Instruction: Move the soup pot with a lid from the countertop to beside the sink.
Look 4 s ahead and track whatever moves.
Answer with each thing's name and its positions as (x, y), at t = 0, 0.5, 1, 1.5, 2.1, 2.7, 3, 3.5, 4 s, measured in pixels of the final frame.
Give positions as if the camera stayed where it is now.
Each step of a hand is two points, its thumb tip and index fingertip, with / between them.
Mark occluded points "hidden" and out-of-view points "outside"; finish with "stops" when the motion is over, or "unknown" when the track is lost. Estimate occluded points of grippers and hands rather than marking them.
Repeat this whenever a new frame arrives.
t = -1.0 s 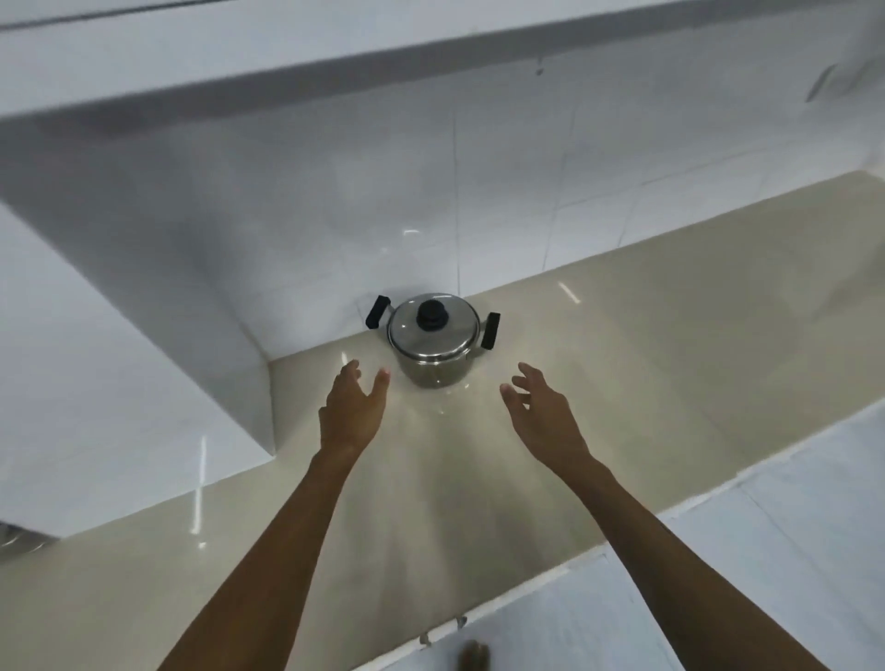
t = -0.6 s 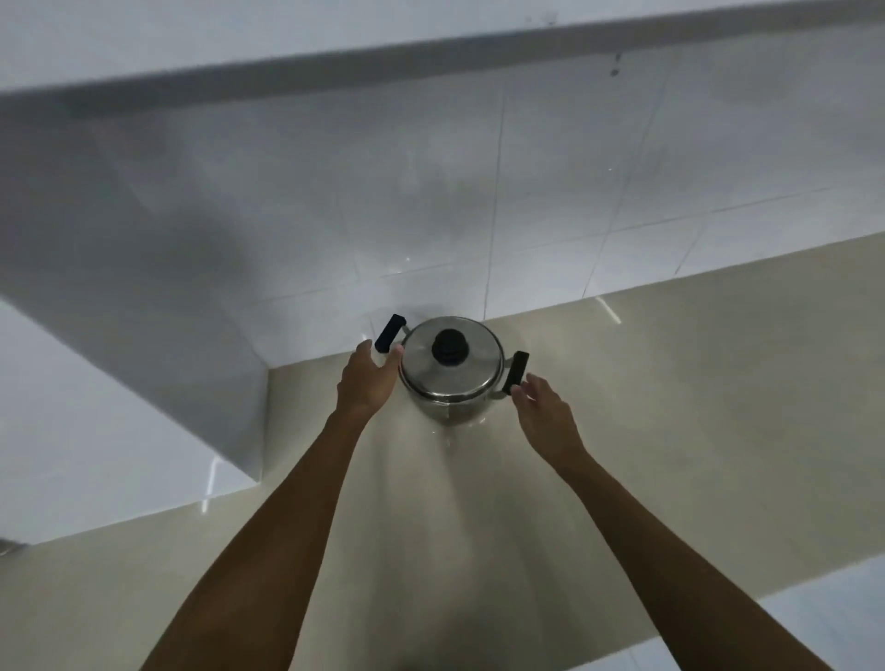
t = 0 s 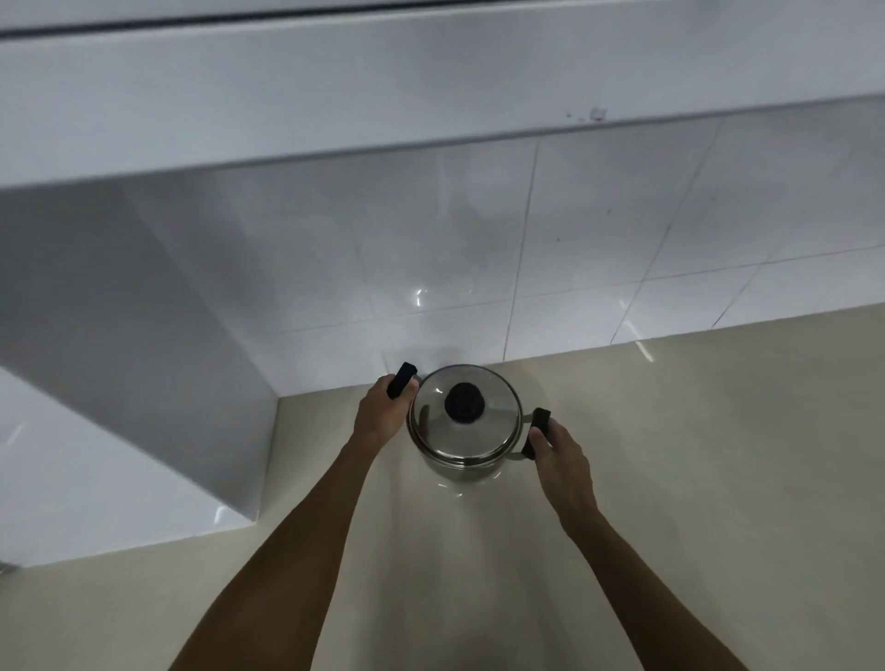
steel soup pot with lid and black handles: (465, 419) (426, 495) outside outside hidden outside outside outside outside
left hand: (415, 380)/(409, 391) (350, 483)/(354, 487) outside unknown
right hand: (536, 429)/(536, 421) (514, 483)/(503, 473) (309, 656)/(299, 622) outside outside outside outside outside outside

